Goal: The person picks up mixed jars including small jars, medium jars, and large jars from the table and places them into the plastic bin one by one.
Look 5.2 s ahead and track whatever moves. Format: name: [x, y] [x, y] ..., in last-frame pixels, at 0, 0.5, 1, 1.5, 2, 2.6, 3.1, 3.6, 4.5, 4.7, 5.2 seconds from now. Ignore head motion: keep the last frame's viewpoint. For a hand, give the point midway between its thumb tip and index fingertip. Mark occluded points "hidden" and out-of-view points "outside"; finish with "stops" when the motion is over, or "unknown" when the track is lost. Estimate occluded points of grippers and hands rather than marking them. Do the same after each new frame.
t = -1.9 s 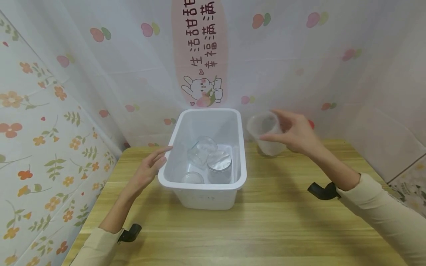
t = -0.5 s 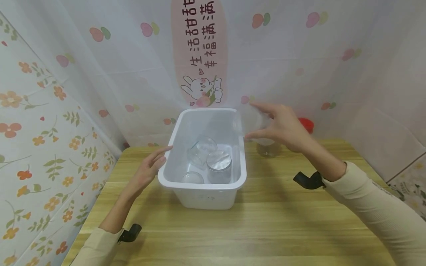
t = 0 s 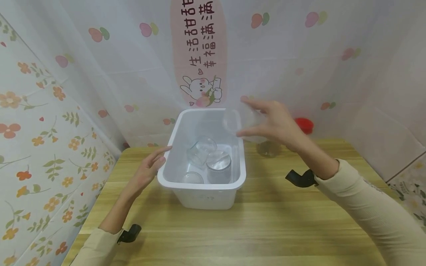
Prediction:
translucent plastic tub with clear lid: [244, 123] [234, 123] [226, 121] [216, 123] [208, 124] [203, 122] [205, 126] [222, 149] stops
right hand: [241, 116] [232, 117] [224, 116] [212, 119] [201, 121] [199, 117] [201, 120] [208, 120] [228, 137] [232, 138] [249, 137]

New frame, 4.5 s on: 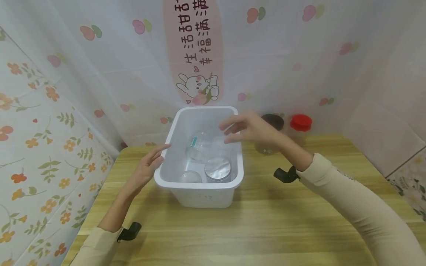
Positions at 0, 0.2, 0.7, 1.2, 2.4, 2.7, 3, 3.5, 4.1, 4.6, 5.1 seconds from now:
right hand: [224, 135] [229, 136] [246, 135] [258, 139] [277, 143] [284, 142] [290, 138] [297, 137] [301, 139] [307, 141] [314, 139]

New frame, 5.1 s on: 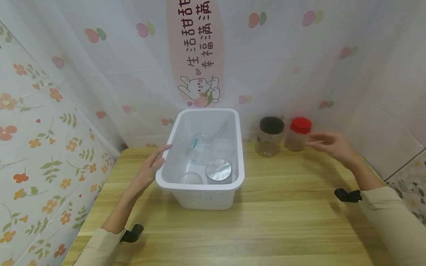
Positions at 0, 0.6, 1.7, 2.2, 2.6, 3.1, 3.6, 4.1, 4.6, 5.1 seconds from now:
right hand: [313, 141] [316, 130] [302, 126] [303, 126] [304, 125] [305, 127] [307, 129] [303, 130] [302, 130] [300, 131]

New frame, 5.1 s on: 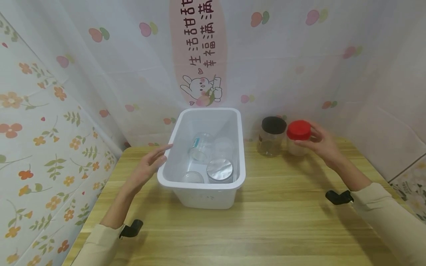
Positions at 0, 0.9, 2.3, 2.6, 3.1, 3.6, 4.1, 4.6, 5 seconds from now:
clear jar with red lid: [298, 138] [293, 139] [285, 142] [281, 143] [275, 142] [269, 140] [265, 139] [258, 135] [255, 132]
right hand: [302, 131] [296, 132] [289, 136] [284, 137] [276, 138] [268, 136] [263, 136] [256, 132] [253, 129]

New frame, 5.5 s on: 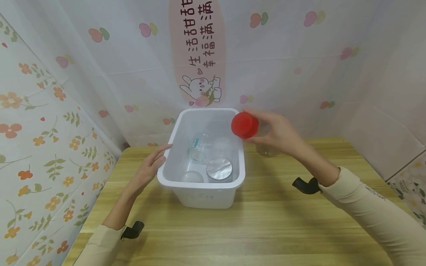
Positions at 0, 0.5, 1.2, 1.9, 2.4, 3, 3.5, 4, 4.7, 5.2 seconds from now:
clear jar with red lid: [251, 129] [248, 127] [237, 125] [223, 126] [210, 129] [204, 134] [195, 158] stops
right hand: [247, 127] [243, 125] [232, 123] [219, 124] [204, 129] [198, 135] [201, 133] [213, 134] [230, 138] [242, 139]

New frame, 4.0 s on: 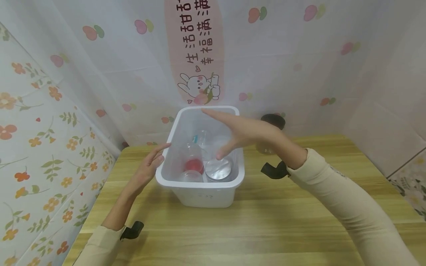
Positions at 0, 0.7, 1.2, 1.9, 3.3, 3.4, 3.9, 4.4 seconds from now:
right hand: [211, 133] [228, 137] [241, 138] [255, 139] [281, 139] [283, 137] [290, 127] [289, 122]

